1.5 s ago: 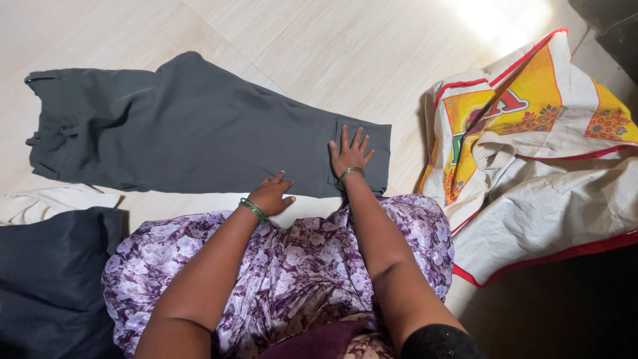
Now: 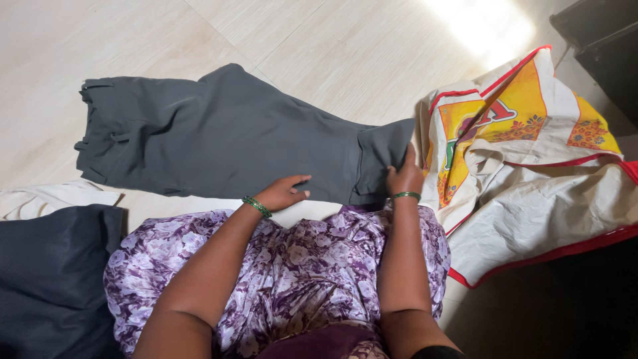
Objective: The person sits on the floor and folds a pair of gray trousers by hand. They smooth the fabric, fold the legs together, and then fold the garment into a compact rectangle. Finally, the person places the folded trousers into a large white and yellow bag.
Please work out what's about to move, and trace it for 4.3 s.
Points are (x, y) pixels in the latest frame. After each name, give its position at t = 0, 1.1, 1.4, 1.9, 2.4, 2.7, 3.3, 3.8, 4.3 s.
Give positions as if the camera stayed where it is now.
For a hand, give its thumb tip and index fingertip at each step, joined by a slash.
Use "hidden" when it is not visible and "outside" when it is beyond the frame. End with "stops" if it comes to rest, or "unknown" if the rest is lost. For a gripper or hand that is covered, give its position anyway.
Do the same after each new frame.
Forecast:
gray trousers: (239, 140) (224, 134) (224, 136) (227, 136) (226, 138) (226, 138) (235, 144) (223, 142) (223, 142)
left hand: (308, 196)/(309, 177) (302, 188)/(295, 169) (304, 194)/(298, 174) (306, 195)/(301, 168) (306, 214)/(306, 183) (305, 215)/(305, 186) (311, 187)/(310, 172) (278, 168)/(260, 148) (272, 177)/(253, 153)
right hand: (393, 168)/(416, 142) (323, 149)/(330, 131) (307, 157)/(312, 136) (308, 156)/(313, 136) (351, 153)/(374, 149) (343, 164)/(361, 157) (331, 154)/(348, 134) (295, 149)/(305, 130) (273, 160)/(276, 138)

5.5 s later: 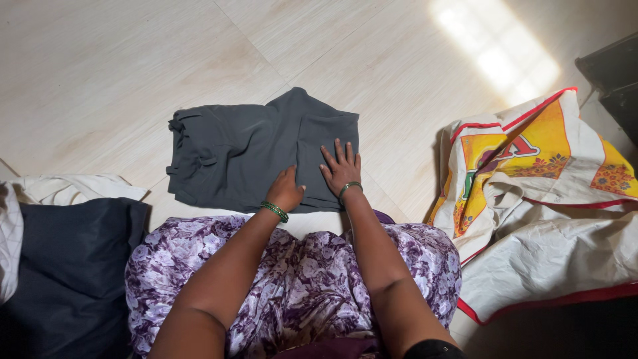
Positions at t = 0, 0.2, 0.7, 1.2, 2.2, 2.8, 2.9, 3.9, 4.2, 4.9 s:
gray trousers: (264, 155) (265, 154) (291, 156) (336, 169) (334, 166) (336, 168) (336, 169) (323, 174) (344, 175) (333, 181)
left hand: (303, 188)/(292, 165) (300, 181)/(291, 166) (294, 179)/(288, 166) (294, 175)/(271, 158) (264, 141)/(254, 143) (283, 167)/(244, 168) (284, 168)/(256, 171) (300, 174)/(276, 155) (346, 171)/(314, 148) (304, 199)/(291, 184)
right hand: (320, 166)/(322, 147) (304, 172)/(314, 150) (315, 183)/(320, 160) (359, 192)/(366, 171) (324, 190)/(327, 168) (322, 188)/(326, 167) (322, 189)/(326, 169) (319, 199)/(314, 188) (345, 228)/(361, 191) (359, 197)/(376, 184)

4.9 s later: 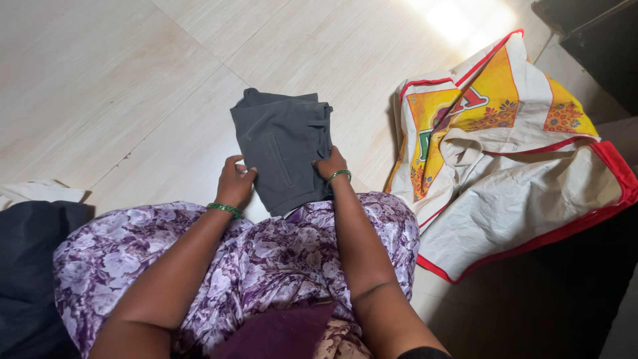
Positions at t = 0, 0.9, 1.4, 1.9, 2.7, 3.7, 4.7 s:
gray trousers: (284, 150) (285, 147) (283, 148) (268, 149) (237, 150) (255, 151) (252, 152)
left hand: (255, 170)/(240, 158) (263, 162)/(247, 147) (269, 171)/(232, 144) (226, 160)/(216, 142) (193, 155)/(184, 133) (233, 150)/(193, 126) (212, 147)/(180, 155)
right hand: (313, 162)/(330, 148) (314, 156)/(315, 133) (259, 192)/(254, 164) (271, 172)/(267, 162) (273, 171)/(274, 154) (275, 172)/(277, 155) (269, 161)/(277, 150)

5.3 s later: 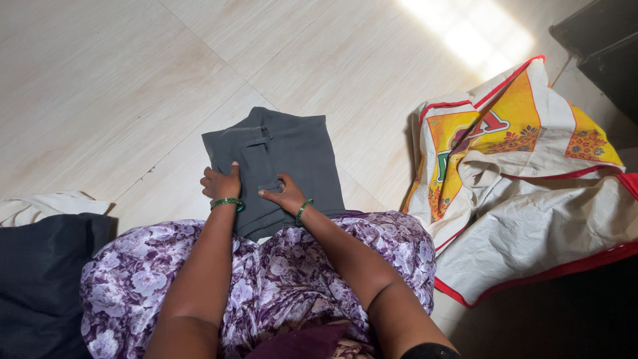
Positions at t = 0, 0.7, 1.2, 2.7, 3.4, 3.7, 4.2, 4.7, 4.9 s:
gray trousers: (273, 168) (275, 168) (287, 169) (302, 167) (299, 166) (298, 167) (295, 166) (297, 167) (299, 169)
left hand: (237, 165)/(206, 171) (222, 159)/(206, 168) (246, 156)/(238, 152) (284, 178)/(262, 153) (288, 190)/(266, 157) stops
right hand: (261, 193)/(275, 176) (260, 199)/(263, 172) (309, 182)/(311, 155) (339, 163)/(349, 159) (310, 163)/(332, 142) (309, 164)/(332, 143) (306, 161)/(329, 140) (316, 152)/(351, 137) (319, 154)/(334, 150)

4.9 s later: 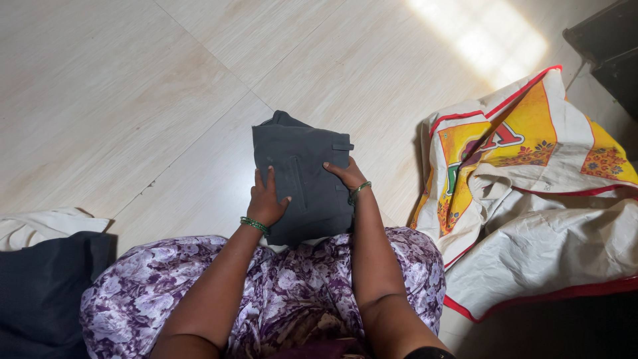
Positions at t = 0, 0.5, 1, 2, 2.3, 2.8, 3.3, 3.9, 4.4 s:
gray trousers: (304, 179) (313, 127) (308, 145) (305, 147) (304, 149) (304, 151) (284, 186) (283, 202) (259, 209)
left hand: (290, 201)/(269, 167) (274, 171)/(273, 158) (257, 164)/(247, 166) (281, 171)/(268, 150) (295, 172)/(287, 149) (289, 177)/(251, 150) (266, 210)/(242, 194) (260, 213)/(257, 207) (277, 236)/(265, 216)
right hand: (325, 164)/(340, 158) (336, 166)/(339, 138) (290, 195)/(279, 169) (322, 160)/(341, 144) (320, 162)/(340, 146) (322, 168)/(350, 152) (316, 195)/(338, 188) (315, 209)/(319, 200) (288, 248)/(299, 216)

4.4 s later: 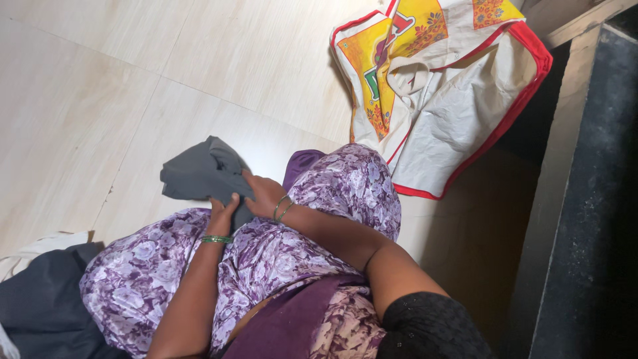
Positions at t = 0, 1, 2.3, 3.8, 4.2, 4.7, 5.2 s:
gray trousers: (207, 177) (217, 176) (214, 176) (463, 148) (458, 153) (453, 162) (393, 136)
white and yellow bag with red trim: (437, 80) (440, 79) (371, 110) (356, 114) (373, 106) (356, 118) (365, 85)
left hand: (236, 196)/(223, 184) (233, 189)/(225, 183) (234, 189)/(223, 180) (300, 213)/(305, 197) (354, 147)/(348, 120) (332, 135)/(331, 131) outside
right hand: (246, 201)/(244, 170) (390, 124)/(413, 128) (269, 203)/(258, 172) (478, 168)/(467, 153) (477, 169)/(467, 153) (471, 178)/(464, 167) (417, 136)/(407, 128)

